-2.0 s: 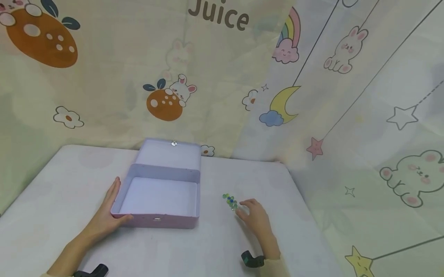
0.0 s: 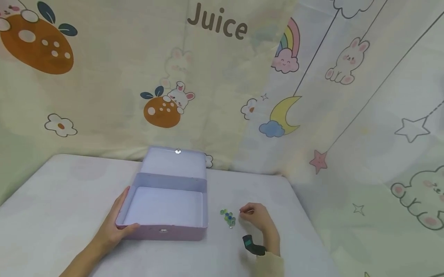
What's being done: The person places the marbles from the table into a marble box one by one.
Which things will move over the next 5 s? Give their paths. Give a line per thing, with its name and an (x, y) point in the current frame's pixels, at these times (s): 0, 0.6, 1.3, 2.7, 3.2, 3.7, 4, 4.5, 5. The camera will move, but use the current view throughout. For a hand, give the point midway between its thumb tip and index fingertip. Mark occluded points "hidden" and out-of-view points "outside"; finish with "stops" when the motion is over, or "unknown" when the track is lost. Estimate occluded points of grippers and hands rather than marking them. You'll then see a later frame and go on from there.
yellow-green glass marble: (241, 213) (225, 194) (219, 195) (194, 202) (182, 212) (182, 217) hidden hidden hidden
right hand: (242, 216) (226, 198) (218, 199) (192, 205) (181, 216) (181, 220) (181, 222) (180, 224) (177, 214)

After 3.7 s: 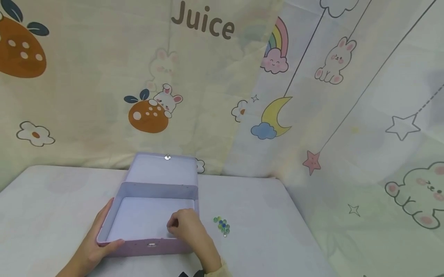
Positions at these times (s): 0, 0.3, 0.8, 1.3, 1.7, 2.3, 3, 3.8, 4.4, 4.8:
yellow-green glass marble: (169, 229) hidden hidden hidden hidden (149, 229) stops
right hand: (170, 231) (171, 232) (170, 234) (166, 225) (194, 201) (229, 210) (229, 224) (230, 224) (229, 218) (229, 216)

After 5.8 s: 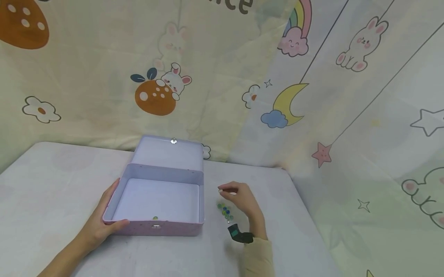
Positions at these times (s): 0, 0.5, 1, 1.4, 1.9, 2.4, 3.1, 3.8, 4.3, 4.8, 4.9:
clear glass marble: (220, 190) (208, 187) (196, 189) (190, 188) (178, 199) (169, 208) (172, 218) (171, 219) hidden hidden hidden
right hand: (221, 192) (208, 189) (197, 192) (190, 192) (179, 202) (170, 212) (174, 221) (173, 221) (171, 205) (213, 187) (221, 189)

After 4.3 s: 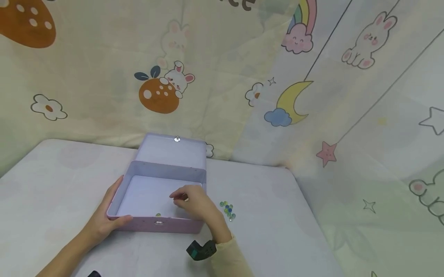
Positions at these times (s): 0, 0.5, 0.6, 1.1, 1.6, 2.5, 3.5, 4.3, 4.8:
green glass marble: hidden hidden hidden (231, 204) (229, 204) (228, 202) (217, 196) (187, 192) (170, 198)
right hand: (173, 202) (215, 185) (223, 187) (233, 205) (231, 207) (231, 205) (220, 198) (197, 196) (185, 200)

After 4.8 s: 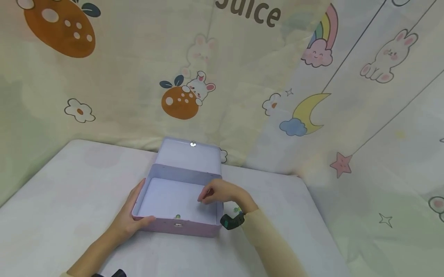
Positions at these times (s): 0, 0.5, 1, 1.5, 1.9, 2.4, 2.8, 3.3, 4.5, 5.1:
green glass marble: (200, 202) (195, 210) (196, 209) (193, 206) (180, 217) stops
pale green glass marble: hidden hidden hidden hidden hidden (249, 221) (249, 221) (249, 221) (249, 214) (248, 211)
right hand: (203, 204) (199, 210) (200, 212) (195, 205) (212, 184) (250, 193) (254, 205) (253, 216) stops

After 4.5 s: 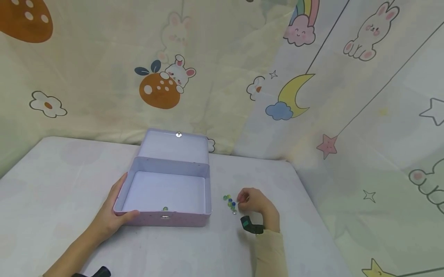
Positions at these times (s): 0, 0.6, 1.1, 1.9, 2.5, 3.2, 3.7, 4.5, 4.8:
pale green glass marble: (238, 202) (236, 200) (236, 198) (235, 198) (235, 197) (236, 191) (228, 191) (212, 187) (209, 186)
right hand: (241, 205) (240, 202) (239, 202) (237, 201) (238, 201) (238, 193) (229, 194) (212, 190) (210, 189)

